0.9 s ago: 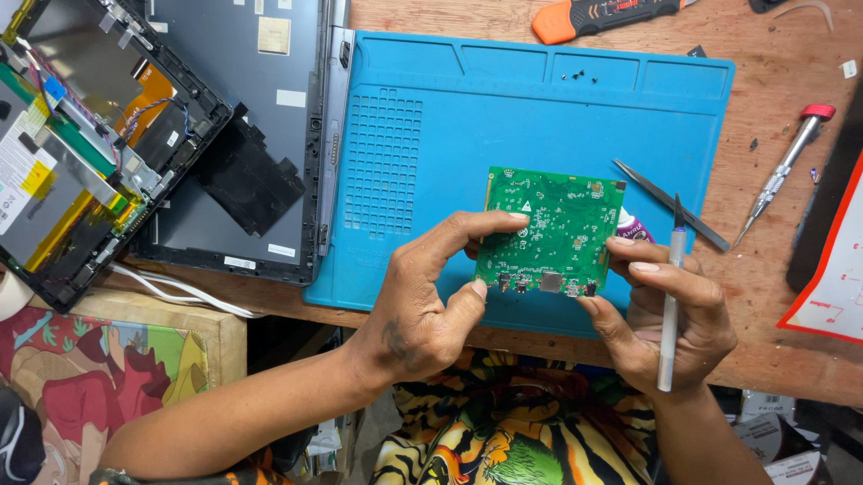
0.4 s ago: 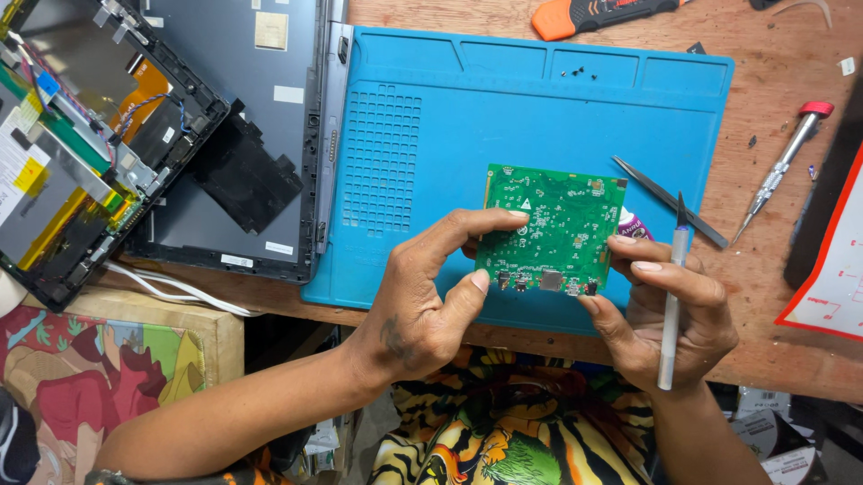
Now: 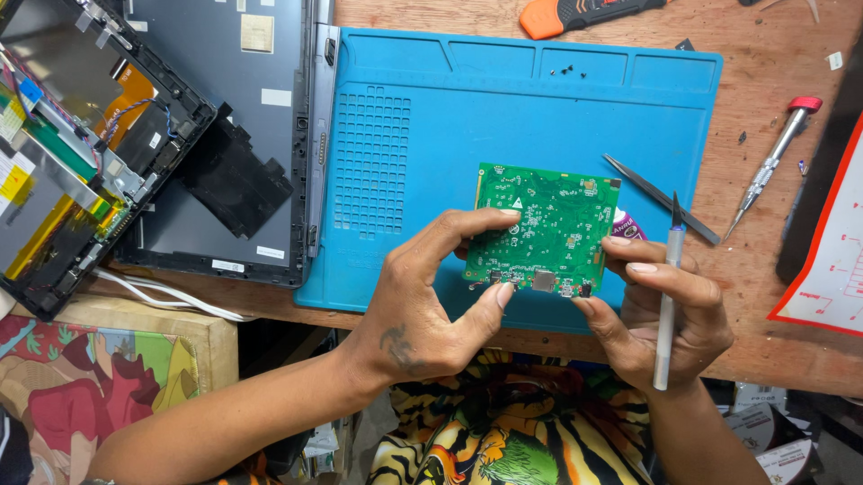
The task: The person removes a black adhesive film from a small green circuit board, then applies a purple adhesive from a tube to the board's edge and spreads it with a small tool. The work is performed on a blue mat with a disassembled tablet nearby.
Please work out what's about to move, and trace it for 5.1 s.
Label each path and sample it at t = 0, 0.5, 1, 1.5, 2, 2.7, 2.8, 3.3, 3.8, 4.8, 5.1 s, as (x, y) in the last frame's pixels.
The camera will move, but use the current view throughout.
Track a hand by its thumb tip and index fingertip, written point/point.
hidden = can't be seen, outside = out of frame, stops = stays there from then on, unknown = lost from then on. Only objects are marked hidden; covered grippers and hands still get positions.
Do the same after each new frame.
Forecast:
small green circuit board: (543, 229) (544, 228) (543, 229) (544, 230) (544, 230) (545, 234) (546, 234) (544, 233) (548, 235) (560, 255) (568, 263)
silver craft knife: (667, 296) (665, 296) (663, 301) (666, 303) (665, 304) (664, 311) (664, 312) (663, 309) (668, 313) (670, 346) (674, 347)
left hand: (504, 291)/(511, 218) (525, 304)/(516, 209) (527, 302)/(511, 205) (530, 304)/(502, 193) (532, 308)/(504, 200) (529, 300)/(492, 189) (528, 300)/(488, 185) (532, 301)/(487, 183) (526, 299)/(486, 185) (528, 302)/(479, 202) (533, 309)/(484, 226)
right hand: (584, 303)/(639, 266) (581, 301)/(636, 265) (577, 307)/(633, 273) (582, 306)/(638, 271) (579, 305)/(637, 272) (572, 306)/(636, 285) (574, 307)/(638, 285) (577, 309)/(642, 280) (577, 309)/(649, 286) (572, 311)/(642, 323) (574, 311)/(644, 326)

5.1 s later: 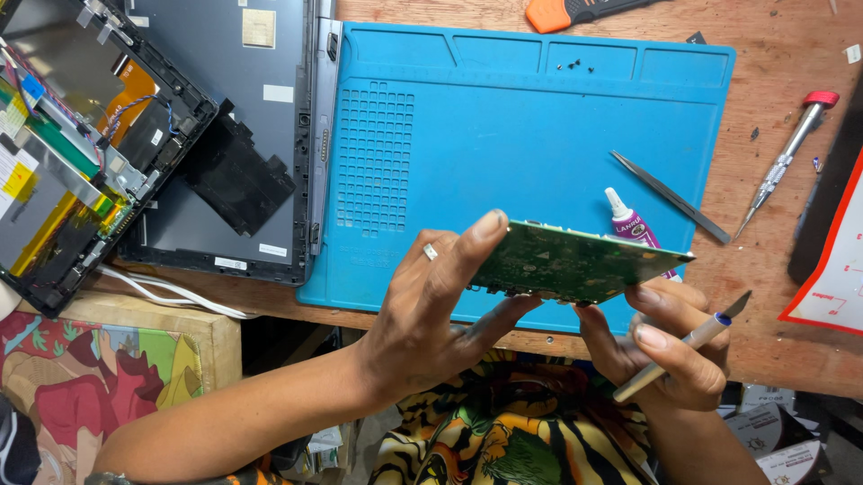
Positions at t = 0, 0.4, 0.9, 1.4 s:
small green circuit board: (573, 263) (608, 308) (584, 274) (566, 249)
silver craft knife: (681, 348) (694, 381) (687, 361) (689, 348)
left hand: (538, 309)/(489, 226) (538, 316)/(507, 262) (545, 317)/(496, 243) (544, 314)/(488, 194)
right hand: (579, 310)/(650, 326) (589, 320)/(660, 334) (582, 321)/(662, 339) (584, 327)/(670, 325)

